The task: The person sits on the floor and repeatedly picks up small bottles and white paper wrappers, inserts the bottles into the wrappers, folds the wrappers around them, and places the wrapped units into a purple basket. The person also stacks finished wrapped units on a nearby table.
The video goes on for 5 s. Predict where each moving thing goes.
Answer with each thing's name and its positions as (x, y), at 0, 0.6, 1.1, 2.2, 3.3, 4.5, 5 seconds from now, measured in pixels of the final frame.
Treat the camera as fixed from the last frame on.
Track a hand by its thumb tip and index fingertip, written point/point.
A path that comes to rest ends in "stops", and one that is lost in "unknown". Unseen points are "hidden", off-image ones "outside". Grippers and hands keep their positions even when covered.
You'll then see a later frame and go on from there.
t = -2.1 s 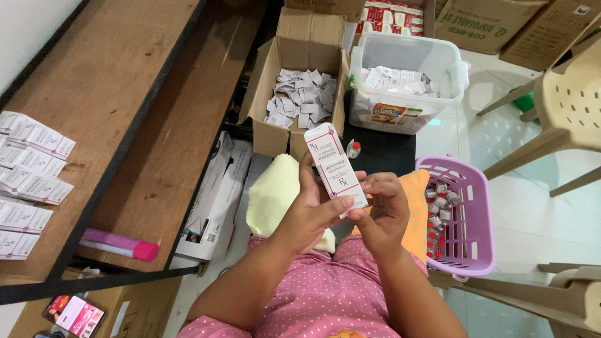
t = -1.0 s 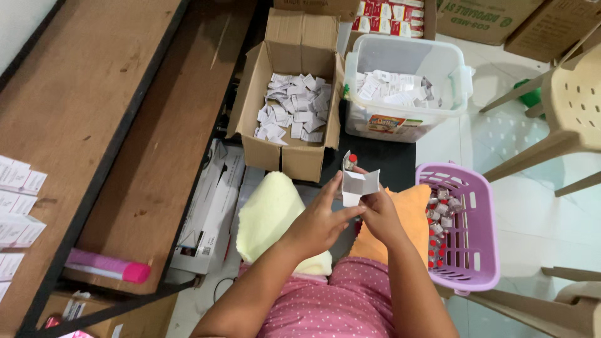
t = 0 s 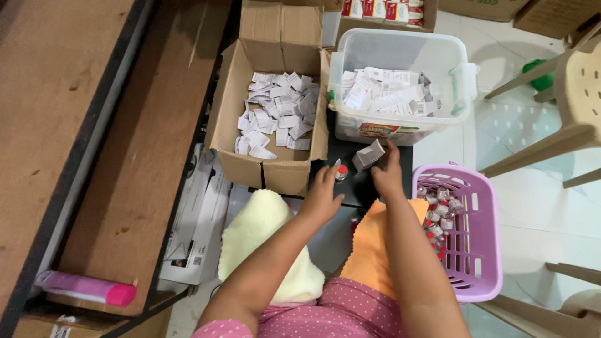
small white medicine carton: (369, 155) (362, 159) (359, 159) (356, 162) (353, 161) (350, 167) (350, 169)
red-capped glass vial with leaflet: (340, 172) (354, 179) (351, 171) (358, 168) (355, 170) stops
left hand: (343, 196)/(336, 166) (358, 186)/(352, 169) (355, 177)/(352, 160) (356, 177)/(359, 161) (351, 179)/(357, 164) (349, 201)/(348, 160) (345, 204)/(347, 163)
right hand: (375, 169)/(387, 142) (367, 162)/(366, 151) (369, 161)/(378, 157) (366, 165)/(365, 157) (362, 172)/(361, 163) (361, 168)/(358, 162) (362, 168)/(356, 166)

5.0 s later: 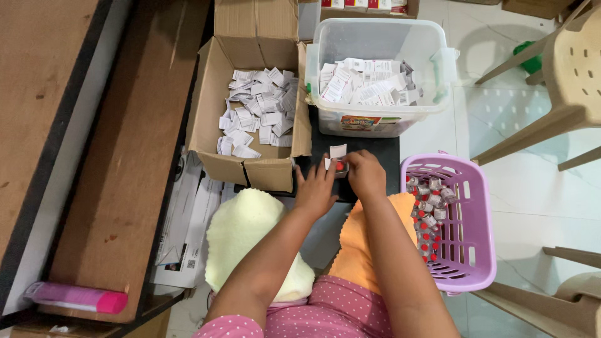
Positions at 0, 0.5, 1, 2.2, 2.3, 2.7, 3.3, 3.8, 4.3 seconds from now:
small white medicine carton: (338, 162) (336, 164) (338, 160) (340, 162) (343, 162) (271, 212) outside outside outside
left hand: (335, 199)/(334, 157) (338, 185)/(324, 163) (335, 190)/(334, 165) (333, 187)/(340, 155) (340, 198)/(338, 159) (279, 223)/(273, 190) outside outside (204, 234)/(190, 212)
right hand: (350, 160)/(343, 160) (351, 161)/(361, 154) (343, 165)/(346, 143) (345, 172)/(344, 161) (350, 170)/(347, 161) (288, 214)/(278, 200) (237, 253)/(227, 244) (244, 252)/(235, 243) (258, 235)/(254, 228)

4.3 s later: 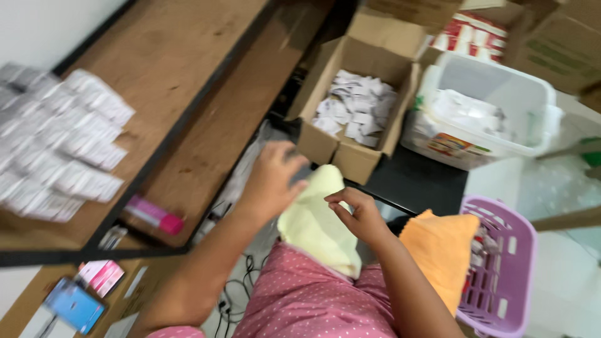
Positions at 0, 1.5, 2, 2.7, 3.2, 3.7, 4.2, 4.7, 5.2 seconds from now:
small white medicine carton: hidden (447, 191) (457, 257) (460, 271) (432, 239) (413, 232) (424, 230) (417, 230) (435, 173)
left hand: (305, 183)/(304, 160) (423, 209)/(407, 155) (428, 257)/(437, 232) (434, 264)/(439, 226) (399, 202)/(399, 199) (413, 245)/(392, 197) (400, 209)/(408, 203) (392, 214)/(394, 209) (367, 190)/(364, 178)
right hand: (333, 207)/(332, 200) (415, 220)/(472, 199) (483, 239)/(460, 231) (460, 260)/(457, 245) (424, 265)/(434, 234) (430, 230)/(428, 217) (432, 227)/(435, 207) (392, 240)/(414, 216) (416, 181)/(440, 171)

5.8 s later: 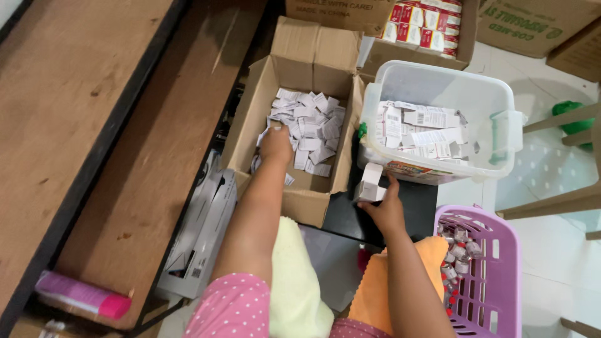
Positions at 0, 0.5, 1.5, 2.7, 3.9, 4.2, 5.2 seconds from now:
folded white paper leaflet: hidden hidden (372, 217) (425, 255) (403, 260) (402, 271) (400, 256)
red-capped glass vial: hidden hidden hidden hidden (430, 278) (425, 272) (412, 249)
left hand: (284, 139)/(285, 133) (282, 148)/(282, 133) (361, 218)/(363, 217) (417, 252)/(420, 246) (400, 260)/(397, 252) (401, 275)/(396, 267) (401, 275)/(397, 245)
right hand: (361, 206)/(392, 175) (358, 210)/(398, 176) (395, 224)/(399, 205) (453, 241)/(446, 247) (408, 297)/(444, 285) (410, 297)/(436, 274) (401, 269)/(418, 245)

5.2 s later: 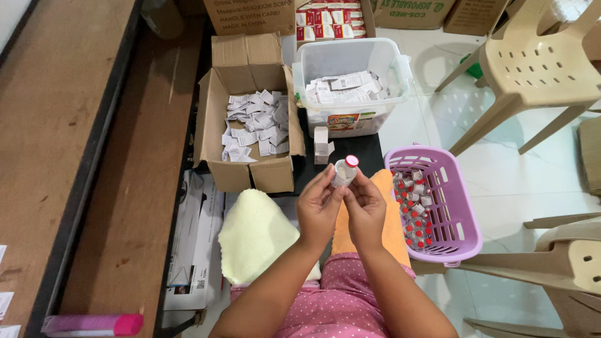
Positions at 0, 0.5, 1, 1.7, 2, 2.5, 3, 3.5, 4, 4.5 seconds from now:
small white medicine carton: (322, 146) (322, 146) (321, 147) (340, 157) (345, 175) (376, 202) (373, 211) (376, 210) (381, 212) (386, 213)
folded white paper leaflet: (339, 178) (341, 185) (349, 172) (357, 163) (357, 183) hidden hidden hidden hidden hidden
red-capped glass vial: (346, 170) (343, 180) (353, 167) (363, 159) (363, 181) (393, 216) (381, 214) (381, 216) (385, 216) hidden
left hand: (341, 189)/(332, 168) (339, 200)/(336, 183) (329, 172)/(318, 144) (347, 175)/(334, 153) (355, 196)/(342, 168) (380, 222)/(373, 194) (378, 227)/(370, 206) (374, 229)/(372, 207) (377, 232)/(378, 217) (376, 227)/(380, 210)
right hand: (345, 190)/(352, 168) (339, 188)/(341, 176) (351, 174)/(351, 166) (354, 172)/(365, 154) (355, 194)/(370, 171) (384, 226)/(395, 203) (376, 229)/(390, 198) (372, 229)/(380, 213) (394, 211)/(396, 202) (390, 212)/(390, 199)

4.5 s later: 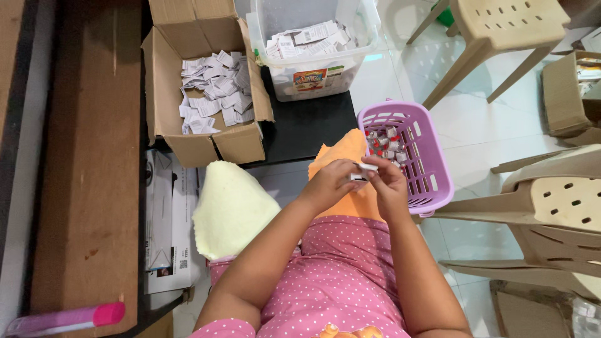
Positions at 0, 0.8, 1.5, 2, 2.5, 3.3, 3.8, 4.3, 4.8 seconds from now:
small white medicine carton: (362, 173) (354, 171) (162, 205) outside hidden hidden hidden hidden hidden
folded white paper leaflet: hidden hidden hidden hidden hidden hidden (219, 105) (289, 134) (297, 148)
left hand: (355, 188)/(357, 171) (353, 182)/(346, 166) (183, 207)/(167, 178) outside outside (233, 127)/(221, 116) (225, 108)/(210, 90) (290, 129)/(287, 113) (319, 72)/(316, 53)
right hand: (367, 172)/(366, 159) (359, 181)/(357, 172) (271, 203)/(263, 196) (265, 218)/(254, 211) (270, 211)/(258, 205) (284, 173)/(280, 169) (281, 180)/(278, 176) (297, 129)/(296, 122) (300, 146)/(320, 126)

